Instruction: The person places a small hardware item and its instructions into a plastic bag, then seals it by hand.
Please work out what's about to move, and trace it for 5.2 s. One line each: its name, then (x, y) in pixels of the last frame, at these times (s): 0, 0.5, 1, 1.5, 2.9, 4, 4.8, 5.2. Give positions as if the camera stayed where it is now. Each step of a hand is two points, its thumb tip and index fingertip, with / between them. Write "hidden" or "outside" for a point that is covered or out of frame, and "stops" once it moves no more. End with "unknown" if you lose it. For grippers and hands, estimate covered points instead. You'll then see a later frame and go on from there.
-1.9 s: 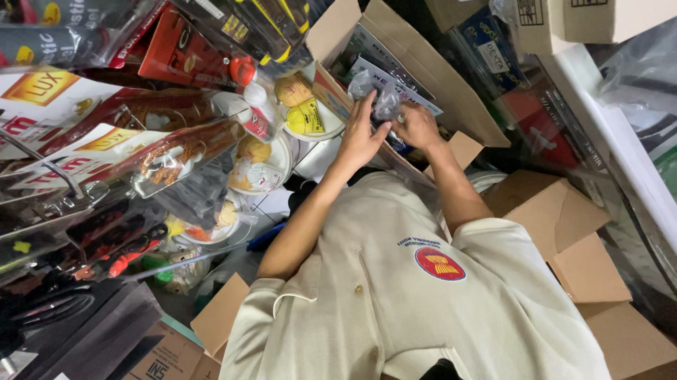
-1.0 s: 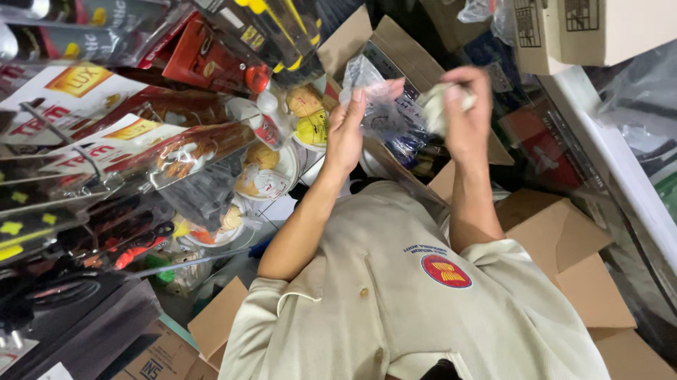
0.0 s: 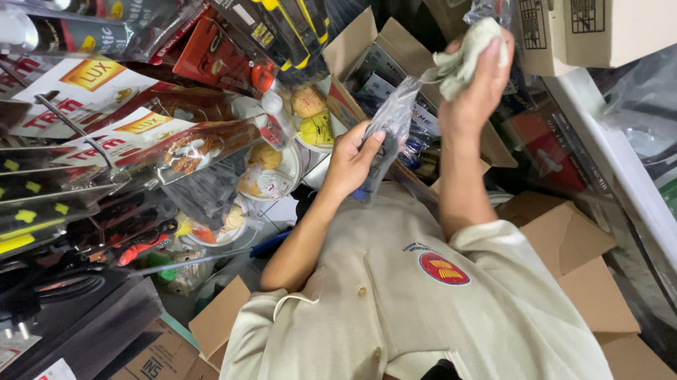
black cable with blue plug in clear plastic bag: (387, 137) (392, 150) (369, 115) (334, 103) (349, 125) (363, 130) stops
crumpled white cloth: (465, 58) (428, 71) (413, 89) (408, 144) (408, 122) (394, 134) (387, 138) (387, 139)
left hand: (384, 132)/(393, 131) (388, 142)/(399, 142) (354, 109)/(360, 95) (311, 88)/(324, 70) (331, 98)/(358, 83) (360, 129)/(359, 118) (354, 127)/(359, 125) (355, 126)/(359, 125)
right hand: (498, 39)/(480, 28) (432, 63)/(434, 58) (414, 90)/(422, 69) (414, 136)/(407, 116) (412, 115)/(413, 97) (376, 118)/(384, 118) (372, 125)/(374, 123) (376, 124)/(374, 121)

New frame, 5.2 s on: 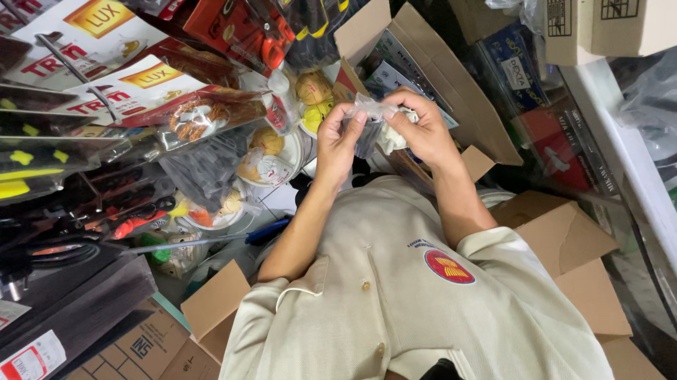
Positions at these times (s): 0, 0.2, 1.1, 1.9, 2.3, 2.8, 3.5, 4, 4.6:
black cable with blue plug in clear plastic bag: (369, 120) (370, 119) (366, 114) (369, 117) (369, 121) (373, 125) (343, 138) (269, 189) (27, 302)
crumpled white cloth: (396, 130) (395, 133) (385, 143) (381, 144) (396, 129) (403, 130) (382, 142) (301, 191) (90, 290)
left hand: (363, 115)/(366, 114) (364, 114)/(368, 116) (361, 111)/(360, 120) (365, 115)/(357, 122) (372, 118)/(366, 122) (371, 122)/(381, 115) (351, 144)/(351, 136) (275, 191)/(273, 180) (35, 285)/(28, 282)
right hand: (385, 114)/(383, 111) (384, 115)/(383, 114) (379, 127)/(369, 116) (377, 132)/(369, 116) (378, 123)/(378, 117) (384, 119)/(389, 115) (367, 136)/(362, 119) (280, 190)/(282, 177) (73, 296)/(68, 274)

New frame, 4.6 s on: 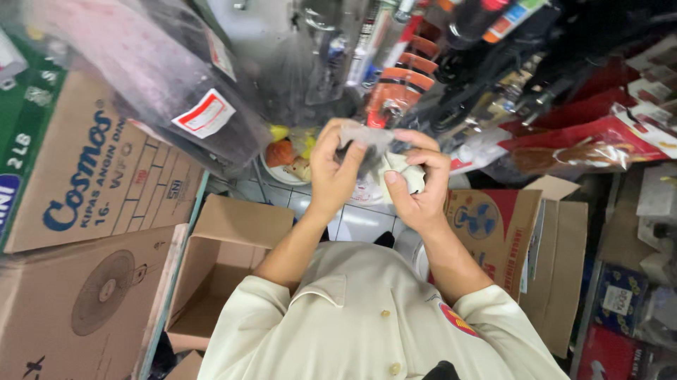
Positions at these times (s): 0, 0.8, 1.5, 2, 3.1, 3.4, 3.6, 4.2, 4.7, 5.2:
black cable with blue plug in clear plastic bag: (368, 148) (319, 61) (334, 43) (333, 47) hidden hidden hidden hidden hidden hidden
black cable with blue plug in clear plastic bag: hidden hidden hidden hidden hidden hidden hidden hidden (564, 235) (632, 240)
crumpled white cloth: (402, 175) (334, 107) (336, 96) (333, 94) (598, 261) outside (674, 290) (585, 281) (583, 270) (637, 267)
left hand: (363, 142)/(364, 137) (317, 41)/(319, 42) (334, 15)/(331, 23) (325, 17)/outside (569, 261)/(579, 250) (607, 259)/(617, 247) (617, 250)/(623, 241) (591, 250)/(594, 242) (578, 247)/(581, 239) (603, 255)/(606, 236)
right hand: (387, 169)/(405, 155) (325, 99)/(336, 48) (330, 88)/(341, 35) (331, 85)/(341, 32) (592, 261)/(612, 248) outside outside (561, 254)/(572, 235) (565, 244)/(563, 235) (625, 262)/(631, 260)

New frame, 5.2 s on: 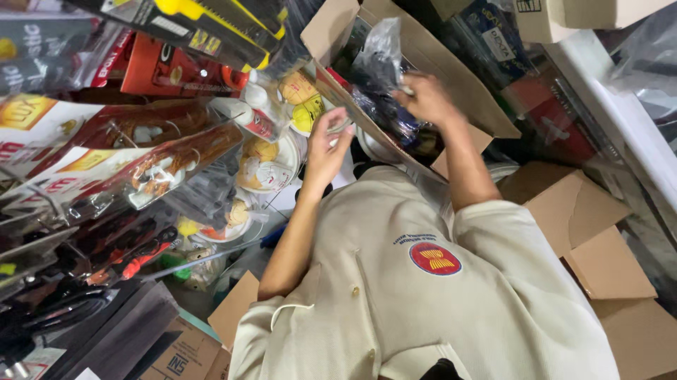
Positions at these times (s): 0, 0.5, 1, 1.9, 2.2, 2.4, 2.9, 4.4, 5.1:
black cable with blue plug in clear plastic bag: (381, 70) (350, 114) (340, 132) (302, 109) (270, 124) (281, 121) (293, 120) (345, 157) (302, 131)
crumpled white cloth: (406, 89) (393, 140) (333, 98) (328, 124) (349, 152) (358, 119) (340, 142) (319, 95) (328, 150)
left hand: (352, 128)/(343, 107) (324, 96)/(349, 81) (324, 121)/(336, 103) (289, 123)/(306, 101) (231, 133)/(254, 103) (250, 128)/(268, 91) (260, 123)/(280, 96) (306, 120)/(336, 99) (272, 133)/(321, 95)
right hand: (394, 95)/(398, 87) (376, 129)/(371, 115) (328, 93)/(317, 74) (320, 152)/(316, 137) (358, 155)/(340, 138) (357, 149)/(366, 123) (350, 165)/(334, 156) (331, 133)/(327, 112) (321, 178)/(323, 157)

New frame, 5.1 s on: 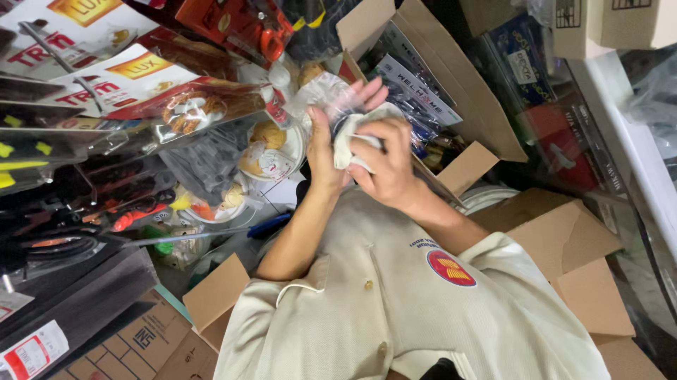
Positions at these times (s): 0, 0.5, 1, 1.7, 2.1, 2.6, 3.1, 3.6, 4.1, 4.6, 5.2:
black cable with blue plug in clear plastic bag: (336, 114) (338, 114) (345, 122) (337, 129) (309, 177) (226, 225) (194, 261) (172, 261) (165, 299) (111, 320) (13, 323)
crumpled white cloth: (361, 137) (361, 140) (398, 133) (369, 152) (315, 201) (230, 269) (192, 310) (184, 308) (190, 276) (159, 327) (61, 347)
left hand: (309, 111)/(360, 81) (304, 109)/(354, 86) (308, 108)/(351, 85) (309, 127)/(352, 109) (286, 178)/(315, 167) (202, 242)/(235, 225) (175, 283)/(209, 263) (135, 293)/(174, 256) (110, 336)/(127, 283) (39, 371)/(69, 306) outside
right hand: (349, 165)/(355, 143) (360, 157)/(359, 141) (395, 141)/(404, 123) (373, 154)/(373, 140) (312, 199)/(308, 187) (227, 268)/(221, 256) (190, 308)/(182, 298) (183, 309)/(179, 294) (208, 276)/(182, 277) (150, 338)/(155, 322) (45, 356)/(41, 337)

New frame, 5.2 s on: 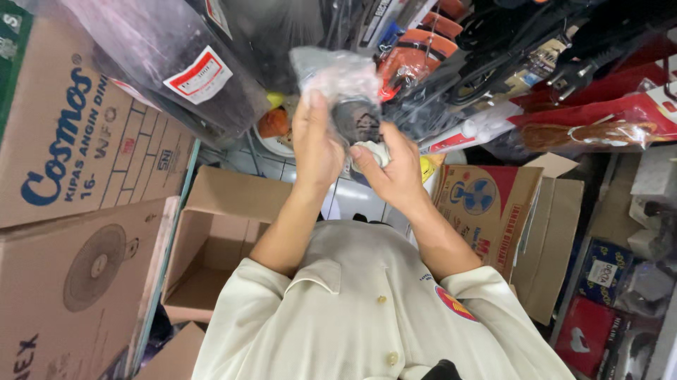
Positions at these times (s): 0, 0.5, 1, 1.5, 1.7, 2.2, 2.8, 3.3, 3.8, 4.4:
black cable with blue plug in clear plastic bag: (350, 109) (356, 68) (358, 38) (355, 18) (355, 17) (360, 16) (351, 21) (368, 13) hidden hidden
crumpled white cloth: (371, 154) (363, 123) (368, 80) (358, 63) (358, 60) (359, 60) (365, 80) (397, 127) (496, 178) (590, 229)
left hand: (313, 90)/(339, 74) (332, 29)/(337, 31) (336, 1)/(338, 7) outside outside outside (332, 46)/(344, 14) (384, 148)/(384, 112) (484, 181)/(501, 149) (599, 241)/(631, 209)
right hand: (356, 149)/(365, 135) (349, 112)/(371, 78) (353, 68)/(367, 14) (342, 50)/outside (342, 46)/outside (344, 42)/outside (352, 70)/(370, 22) (397, 113)/(394, 102) (522, 192)/(516, 152) (602, 222)/(601, 213)

